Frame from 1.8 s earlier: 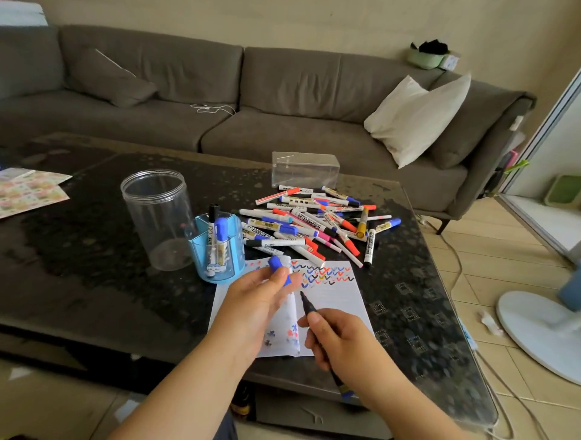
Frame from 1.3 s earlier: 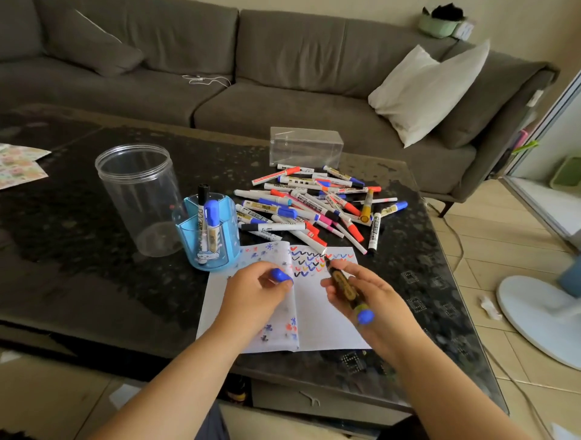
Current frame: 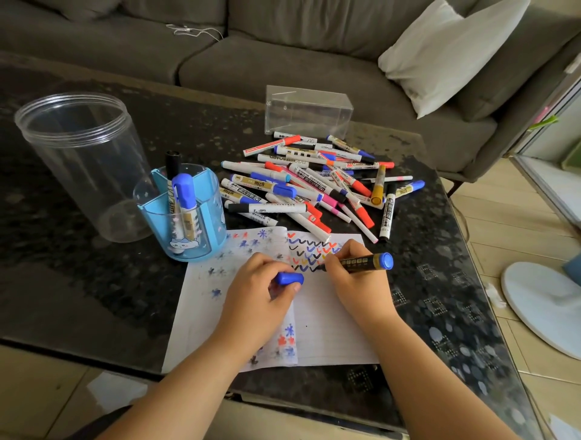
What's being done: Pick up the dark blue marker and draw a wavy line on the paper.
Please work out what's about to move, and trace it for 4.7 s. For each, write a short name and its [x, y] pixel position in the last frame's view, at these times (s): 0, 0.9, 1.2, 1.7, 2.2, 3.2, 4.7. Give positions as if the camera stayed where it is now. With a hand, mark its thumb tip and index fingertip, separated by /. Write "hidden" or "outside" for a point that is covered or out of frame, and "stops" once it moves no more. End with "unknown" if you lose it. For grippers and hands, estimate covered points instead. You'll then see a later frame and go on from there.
dark blue marker with black and gold barrel: [359, 263] [431, 274] [477, 305] [512, 362] [251, 274] [171, 183] [161, 203]
blue marker cap: [290, 279] [296, 296] [326, 337] outside [183, 292] [165, 150] [148, 177]
left hand: [296, 279]/[295, 266] [302, 296]/[318, 281] [336, 338]/[359, 325] unknown
right hand: [328, 257]/[337, 271] [385, 250]/[417, 293] [419, 279]/[467, 345] [427, 321]/[505, 405] [317, 280]/[332, 258] [140, 175]/[169, 160] [252, 222]/[254, 202]

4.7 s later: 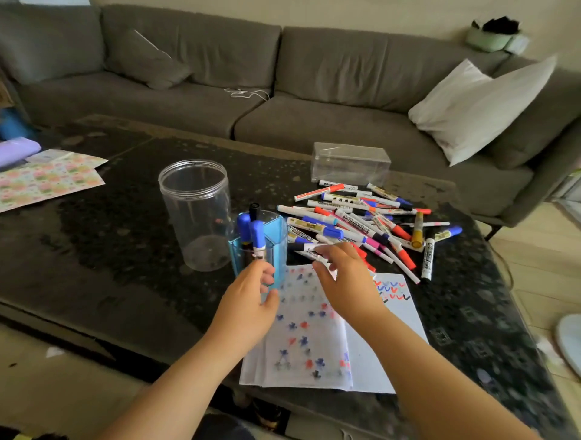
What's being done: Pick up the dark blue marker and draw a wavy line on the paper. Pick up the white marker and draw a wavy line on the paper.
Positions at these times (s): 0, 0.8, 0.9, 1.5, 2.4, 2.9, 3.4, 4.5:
white marker with black print: [322, 247] [340, 249] [362, 291] [388, 361] [432, 303] [417, 299] [417, 297] [531, 402]
black marker cap: [296, 247] [329, 235] [345, 255] [367, 312] [351, 311] [350, 311] [351, 311] [408, 399]
left hand: [276, 286]/[278, 270] [313, 275]/[317, 270] [327, 270]/[330, 265] [365, 297]/[380, 309] [359, 318]/[352, 302] [359, 319]/[346, 303] [358, 318]/[345, 302] [395, 374]/[422, 371]
right hand: [314, 260]/[315, 243] [346, 257]/[340, 254] [360, 284]/[346, 289] [371, 350]/[359, 372] [398, 285]/[386, 292] [381, 290]/[395, 305] [384, 292]/[399, 305] [452, 372]/[446, 383]

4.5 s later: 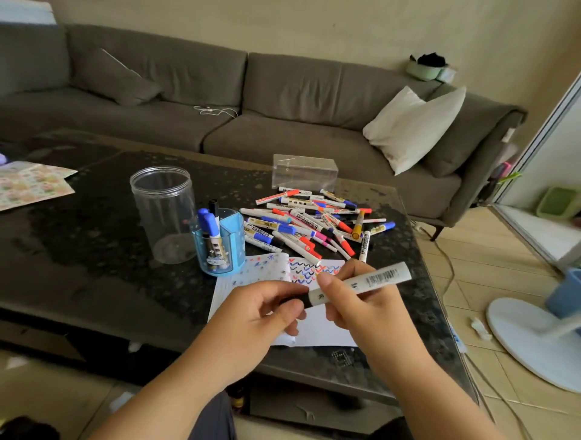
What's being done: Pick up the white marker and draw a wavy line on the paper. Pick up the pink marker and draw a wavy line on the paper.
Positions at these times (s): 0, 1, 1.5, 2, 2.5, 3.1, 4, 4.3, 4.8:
white marker with black print: [354, 285] [57, 337] outside hidden hidden hidden hidden hidden hidden
black marker cap: [298, 301] [30, 363] hidden hidden hidden hidden hidden hidden hidden
slim white and pink marker: [341, 250] [341, 250] [341, 250] [341, 250] [341, 250] [343, 257] [325, 302] [336, 327] [345, 293]
small translucent marker cap: hidden hidden hidden hidden hidden [352, 268] [320, 288] [300, 290] [291, 283]
left hand: [301, 299]/[316, 293] [6, 375]/[14, 354] outside [76, 348]/[77, 331] [287, 269]/[288, 260] [301, 262]/[303, 248] [323, 294]/[343, 298] [300, 278]/[313, 284] [294, 282]/[297, 279]
right hand: [320, 279]/[328, 297] [77, 334]/[78, 333] outside [171, 309]/[165, 302] [331, 272]/[331, 264] [354, 262]/[356, 269] [321, 302]/[314, 323] [321, 312]/[307, 322] [334, 281]/[325, 274]

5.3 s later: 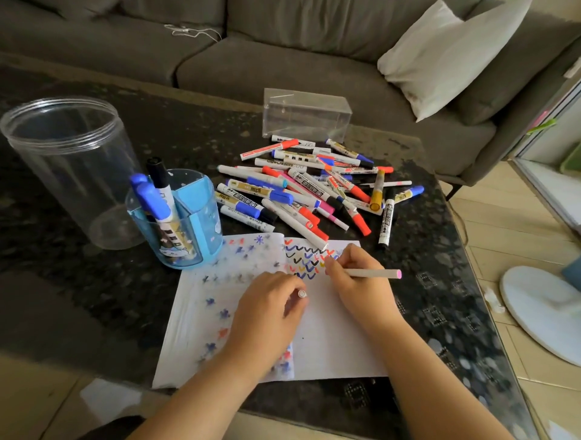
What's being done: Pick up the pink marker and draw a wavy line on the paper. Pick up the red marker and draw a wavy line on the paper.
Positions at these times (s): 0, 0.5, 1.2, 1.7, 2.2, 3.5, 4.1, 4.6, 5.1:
slim white and pink marker: [368, 273] [365, 275] [398, 283] [496, 396] [411, 386] hidden hidden hidden hidden
small translucent marker cap: [301, 294] [301, 293] [296, 296] [325, 386] [253, 407] hidden hidden hidden hidden
red marker with white barrel: [302, 221] [302, 221] [302, 221] [302, 221] [302, 221] [302, 221] [302, 221] [302, 221] [317, 230]
left hand: [303, 298]/[302, 292] [304, 301]/[303, 293] [292, 298]/[300, 287] [317, 392]/[333, 379] [263, 396]/[279, 411] outside [222, 340]/[218, 323] [286, 272]/[293, 260] [288, 252]/[297, 258]
right hand: [326, 259]/[340, 275] [327, 266]/[346, 280] [355, 267]/[344, 291] [433, 384]/[429, 412] outside/[352, 397] outside [327, 285]/[328, 270] [320, 226]/[329, 218] [323, 237]/[339, 251]

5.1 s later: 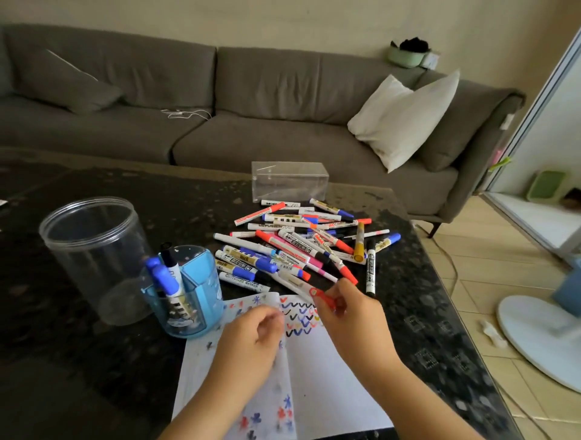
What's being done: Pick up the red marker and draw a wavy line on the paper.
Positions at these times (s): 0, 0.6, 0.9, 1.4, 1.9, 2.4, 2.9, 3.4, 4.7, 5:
red marker with white barrel: [307, 289] outside outside outside outside [368, 340] [370, 316] [359, 319] [350, 434] outside
left hand: [282, 313]/[291, 317] [321, 395]/[341, 418] [334, 413]/[352, 432] [332, 399]/[361, 412] [334, 403]/[350, 426] [313, 353]/[312, 355] [306, 364]/[312, 362] [304, 367]/[312, 363] outside/[359, 429] outside
right hand: [313, 294]/[327, 306] outside outside outside outside [344, 326]/[335, 313] [331, 310]/[343, 324] [321, 312]/[338, 327] [356, 382]/[345, 354] [360, 418]/[341, 392]

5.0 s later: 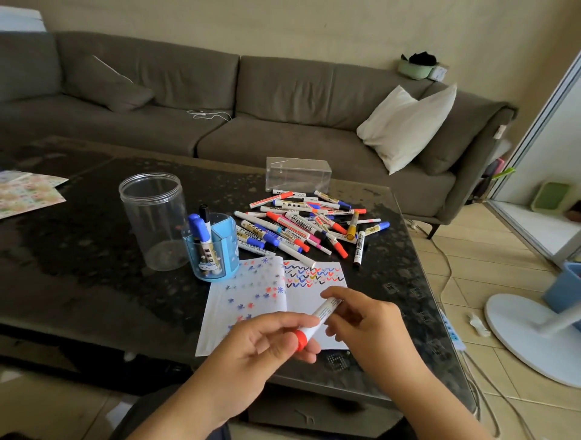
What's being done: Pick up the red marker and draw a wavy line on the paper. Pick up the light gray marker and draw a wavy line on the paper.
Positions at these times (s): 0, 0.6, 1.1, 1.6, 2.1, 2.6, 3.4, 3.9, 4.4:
red marker with white barrel: [316, 322] [271, 315] [240, 219] [214, 232] [198, 236] stops
light gray marker: [292, 252] [292, 252] [292, 252] [292, 252] [292, 252] [290, 251] [329, 335] [311, 308] [339, 332]
light gray marker cap: hidden hidden hidden hidden hidden hidden [312, 280] [297, 291] [272, 285]
left hand: [310, 342]/[324, 319] [259, 324]/[290, 303] [201, 297]/[205, 283] [191, 275]/[192, 261] [226, 280]/[228, 269] [262, 276]/[264, 267] [308, 278]/[333, 282] [302, 287]/[317, 295] [277, 279]/[280, 288]
right hand: [329, 315]/[318, 298] [286, 320]/[280, 296] [241, 228]/[238, 226] [216, 232]/[224, 239] [273, 261]/[275, 250] [299, 254]/[305, 252] [318, 287]/[301, 308] [304, 308]/[306, 336] [328, 300]/[323, 282]

